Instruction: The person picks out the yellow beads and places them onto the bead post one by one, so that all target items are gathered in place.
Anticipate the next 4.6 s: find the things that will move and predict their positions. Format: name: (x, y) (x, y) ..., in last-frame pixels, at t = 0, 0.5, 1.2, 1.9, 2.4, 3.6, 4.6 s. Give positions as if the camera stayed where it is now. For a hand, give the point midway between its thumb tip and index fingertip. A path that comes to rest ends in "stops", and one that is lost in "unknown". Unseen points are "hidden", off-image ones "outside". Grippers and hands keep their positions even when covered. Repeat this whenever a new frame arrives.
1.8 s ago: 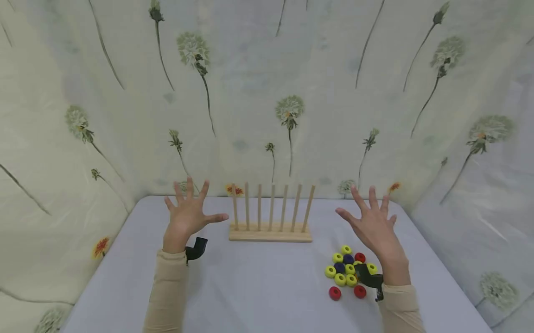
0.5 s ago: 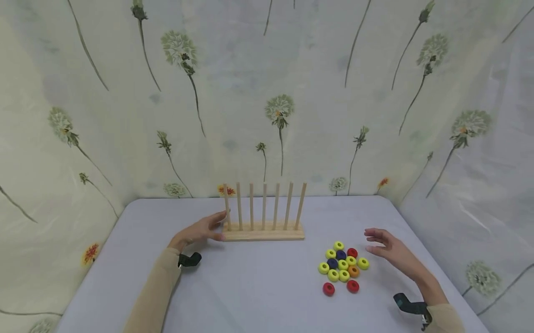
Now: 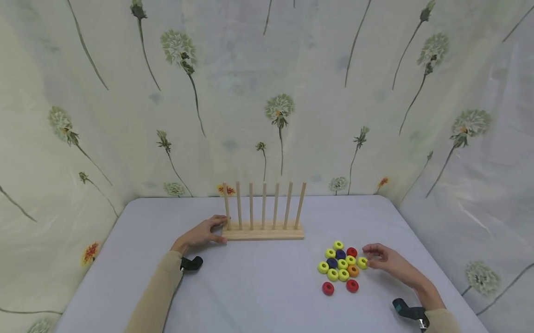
yellow bead: (362, 263) (362, 262) (365, 260) (359, 248) (340, 229) (308, 178) (305, 183)
right hand: (369, 253) (368, 258) (368, 256) (363, 243) (345, 225) (316, 179) (313, 183)

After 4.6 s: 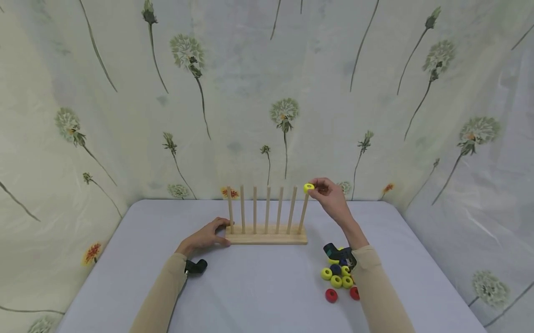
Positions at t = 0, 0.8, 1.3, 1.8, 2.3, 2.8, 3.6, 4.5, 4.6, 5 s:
yellow bead: (309, 187) (300, 231) stops
yellow bead: (354, 267) (354, 267) (354, 267) (354, 267) (354, 267) (354, 267) (356, 266) (349, 257) (346, 255) (334, 240)
right hand: (317, 187) (321, 191) (341, 218) (365, 249) (366, 263) (361, 263) (361, 263) (353, 252) (351, 251) (340, 235)

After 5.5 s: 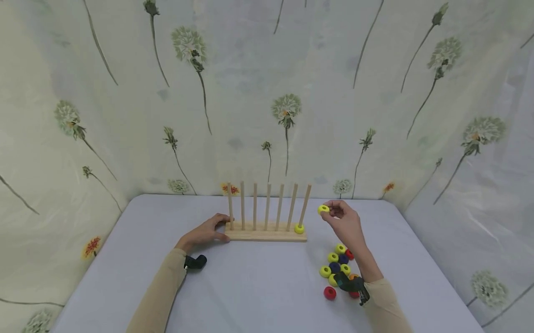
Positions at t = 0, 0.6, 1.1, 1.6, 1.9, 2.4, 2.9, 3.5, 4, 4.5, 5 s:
yellow bead: (324, 210) (315, 182) (309, 182) (299, 223) stops
yellow bead: (345, 269) (345, 269) (345, 269) (345, 269) (345, 269) (345, 269) (345, 269) (345, 269) (344, 268) (347, 266) (339, 248)
right hand: (331, 207) (323, 183) (319, 183) (319, 184) (320, 186) (333, 210) (350, 244) (353, 265) (351, 265) (353, 262) (344, 244)

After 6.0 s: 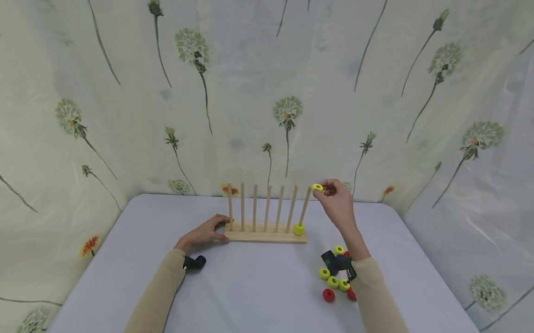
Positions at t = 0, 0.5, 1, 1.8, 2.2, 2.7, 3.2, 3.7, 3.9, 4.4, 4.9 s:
yellow bead: (318, 188) (312, 182) (310, 185) (300, 222) stops
yellow bead: (339, 251) (339, 251) (339, 251) (339, 251) (339, 251) (339, 251) (339, 251) (338, 249) (338, 250) (340, 244) (333, 233)
right hand: (326, 188) (320, 181) (318, 185) (319, 186) (331, 201) (344, 231) (347, 243) (344, 246) (343, 246) (346, 241) (340, 231)

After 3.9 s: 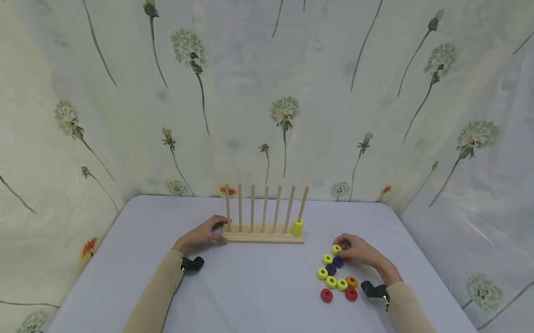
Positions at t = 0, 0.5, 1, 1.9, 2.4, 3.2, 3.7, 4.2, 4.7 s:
yellow bead: (336, 250) (338, 244) (332, 233) (316, 188) (309, 182) (299, 218) stops
right hand: (342, 246) (344, 241) (338, 231) (322, 187) (316, 181) (314, 185) (319, 186) (333, 215) (338, 248)

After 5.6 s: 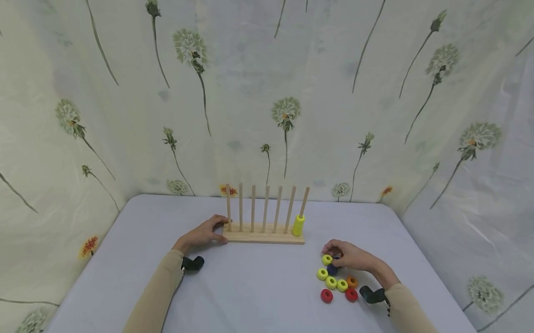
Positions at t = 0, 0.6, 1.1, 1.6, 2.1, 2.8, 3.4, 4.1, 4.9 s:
yellow bead: (327, 260) (326, 255) (329, 237) (322, 196) (311, 181) (309, 183) (301, 214) stops
right hand: (334, 255) (333, 253) (334, 234) (328, 196) (319, 181) (317, 183) (317, 184) (323, 223) (328, 266)

